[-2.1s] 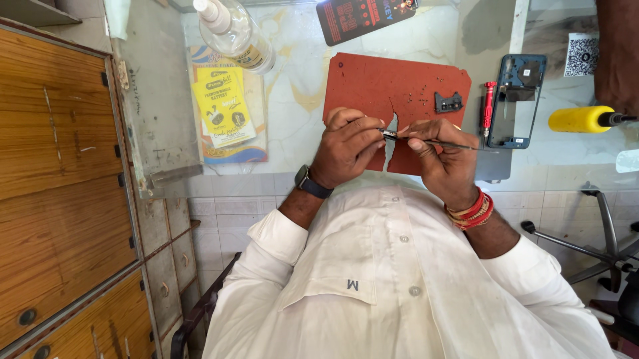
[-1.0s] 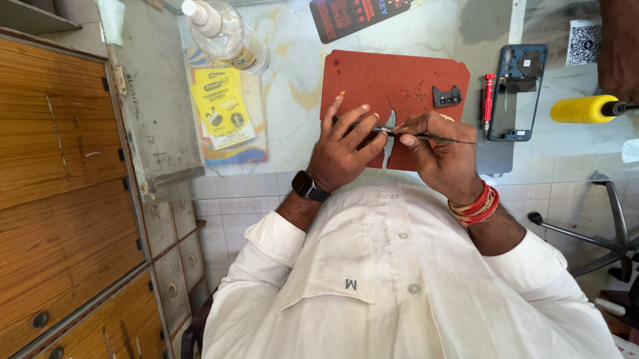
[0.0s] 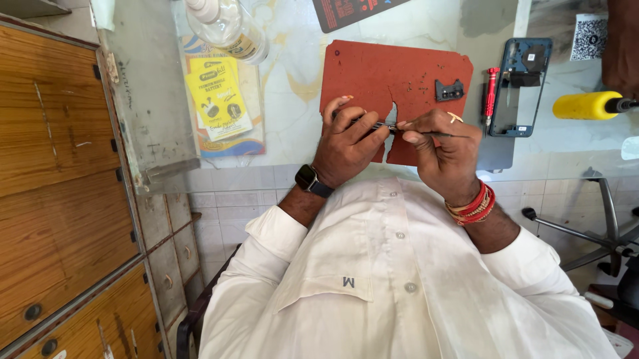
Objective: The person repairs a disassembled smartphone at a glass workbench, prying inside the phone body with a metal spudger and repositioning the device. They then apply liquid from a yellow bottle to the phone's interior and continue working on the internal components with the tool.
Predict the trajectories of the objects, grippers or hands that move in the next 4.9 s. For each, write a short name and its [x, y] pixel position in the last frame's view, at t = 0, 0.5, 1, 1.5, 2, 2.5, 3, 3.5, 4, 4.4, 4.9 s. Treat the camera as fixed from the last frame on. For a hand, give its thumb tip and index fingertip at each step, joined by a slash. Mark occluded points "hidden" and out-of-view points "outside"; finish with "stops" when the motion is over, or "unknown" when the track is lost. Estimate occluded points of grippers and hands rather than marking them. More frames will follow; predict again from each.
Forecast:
opened black smartphone body: [384, 127] [385, 126] [384, 124] [384, 122] [387, 119] [379, 121] [370, 120] [371, 121] [369, 122] [379, 117] [379, 120]
thin metal spudger: [432, 134] [432, 125] [431, 118] [437, 154] [433, 133] [424, 145] [424, 147] [424, 148] [413, 156] [428, 112] [438, 112]
left hand: [378, 134]/[384, 130] [377, 131]/[385, 129] [379, 130]/[383, 128] [365, 123]/[374, 108] [372, 117]/[380, 104] [367, 109]/[371, 107] [370, 104]/[362, 103] [369, 105]/[361, 106] [368, 106]/[358, 107] [377, 94]/[368, 95] [373, 98]/[365, 99]
right hand: [404, 128]/[411, 133] [405, 121]/[410, 129] [404, 118]/[406, 123] [402, 138]/[411, 136] [428, 129]/[428, 129] [409, 137]/[409, 137] [395, 130]/[391, 139] [392, 128]/[393, 134] [389, 132]/[383, 138] [403, 108]/[402, 112] [420, 102]/[401, 111]

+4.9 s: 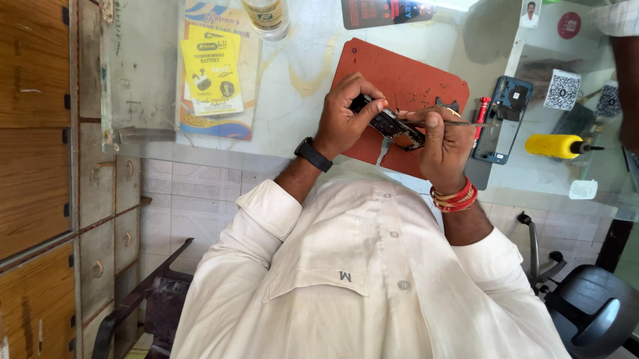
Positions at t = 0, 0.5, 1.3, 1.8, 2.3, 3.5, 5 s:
thin metal spudger: [445, 124] [441, 124] hidden hidden [410, 179] [437, 131] [462, 78]
left hand: [384, 101]/[377, 101] [377, 106]/[368, 106] [374, 111]/[364, 109] [382, 118]/[383, 113] [379, 118]/[379, 119] [360, 88]/[372, 76] [377, 95]/[388, 71]
right hand: [433, 110]/[410, 118] [428, 113]/[403, 121] [402, 129]/[395, 127] [392, 144]/[398, 136] [382, 152]/[389, 142] [415, 121]/[410, 117] [442, 76]/[430, 82]

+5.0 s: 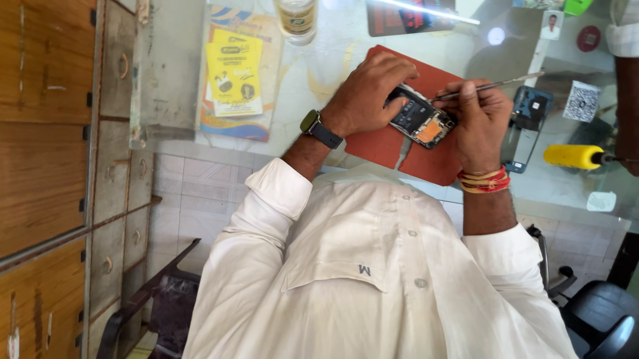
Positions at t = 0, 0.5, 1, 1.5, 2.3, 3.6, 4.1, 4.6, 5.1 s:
opened black smartphone body: [413, 116] [425, 130] [415, 124] [401, 153] [449, 106] [437, 135] [430, 113] [401, 87] [405, 87]
thin metal spudger: [487, 86] [470, 101] [404, 68] [374, 106] hidden [404, 150] [391, 93] [380, 46] [389, 46]
yellow squeeze bottle with black nozzle: [576, 157] [576, 157] [576, 157] [576, 157] [576, 157] [585, 161] [536, 154] [454, 130] [448, 134]
left hand: [402, 100]/[414, 77] [439, 112]/[423, 108] [411, 92]/[407, 103] [393, 122]/[398, 128] [441, 124]/[476, 71] [418, 164]/[461, 120] [409, 128]/[443, 106] [395, 58]/[429, 69] [400, 61]/[430, 69]
right hand: [468, 83]/[455, 89] [444, 110]/[449, 102] [450, 122]/[447, 107] [435, 134]/[426, 126] [533, 145]/[565, 144] [561, 154]/[619, 150] [517, 162]/[544, 146] [447, 144]/[466, 109] [442, 144]/[459, 108]

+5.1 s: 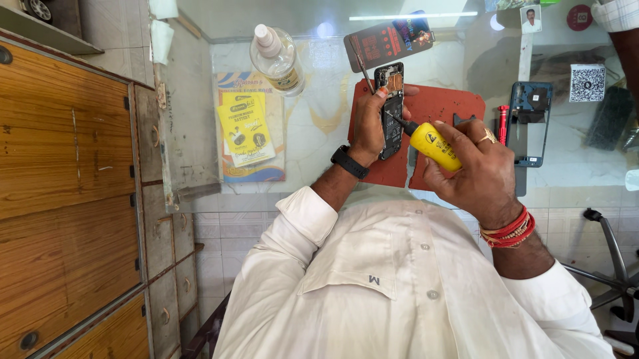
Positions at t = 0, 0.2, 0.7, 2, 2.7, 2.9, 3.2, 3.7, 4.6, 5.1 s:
yellow squeeze bottle with black nozzle: [435, 147] [435, 147] [432, 148] [429, 155] [428, 161] [427, 162] [426, 163] [423, 166] [411, 177] [409, 180]
right hand: [431, 157]/[437, 122] [430, 157]/[437, 122] [428, 157]/[434, 124] [425, 163]/[433, 130] [424, 168]/[435, 137] [424, 171]/[434, 138] [422, 171]/[433, 139] [419, 175]/[431, 144] [407, 185]/[423, 154] [404, 187]/[421, 159]

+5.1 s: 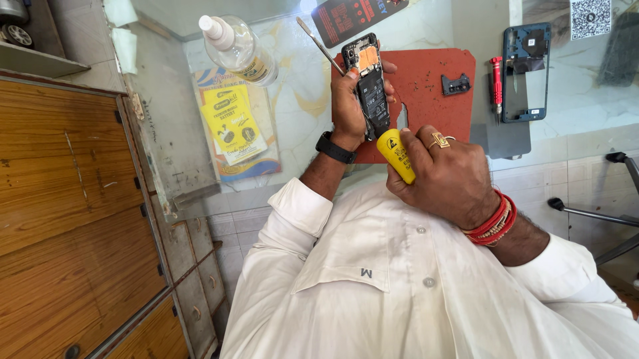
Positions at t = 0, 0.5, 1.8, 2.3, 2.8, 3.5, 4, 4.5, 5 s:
opened black smartphone body: [369, 87] [365, 86] [362, 85] [362, 85] [369, 92] [387, 101] [390, 108] stops
thin metal spudger: [330, 58] [322, 58] [311, 55] [310, 55] [315, 57] [348, 61] [353, 67] [355, 64] [351, 59]
yellow squeeze bottle with black nozzle: [397, 156] [394, 158] [394, 166] [393, 167] [419, 163] [433, 166] [443, 166] [457, 168] [467, 166]
left hand: [349, 66]/[383, 49] [343, 64]/[376, 41] [336, 62]/[370, 35] [335, 62]/[372, 39] [339, 66]/[386, 46] [359, 67]/[418, 63] [366, 72]/[423, 72] [369, 74]/[425, 75] [368, 74]/[421, 70]
right hand: [392, 164]/[405, 131] [390, 168]/[400, 134] [391, 177]/[399, 147] [391, 176]/[399, 146] [411, 173]/[422, 139] [428, 176]/[427, 145] [440, 175]/[436, 146] [452, 177]/[454, 149] [463, 175]/[467, 147]

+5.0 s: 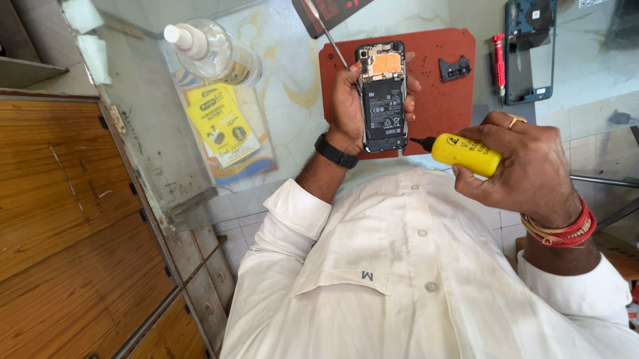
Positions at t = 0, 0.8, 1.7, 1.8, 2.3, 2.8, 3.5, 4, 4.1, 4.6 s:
thin metal spudger: [335, 48] [323, 53] stops
yellow squeeze bottle with black nozzle: [464, 155] [438, 150] [435, 150] [436, 149] [438, 147] [439, 146] [438, 140] [438, 141] [438, 142] [442, 150]
left hand: [355, 62]/[411, 54] [351, 65]/[384, 40] [355, 67]/[386, 40] [355, 67]/[386, 40] [355, 68]/[388, 41] stops
right hand: [461, 164]/[463, 134] [431, 157]/[448, 124] [427, 158]/[446, 126] [427, 158]/[446, 126] [430, 156]/[449, 124] [431, 154]/[450, 121] [429, 148]/[449, 116] [429, 148]/[449, 116] [429, 150]/[449, 117] [434, 158]/[453, 125]

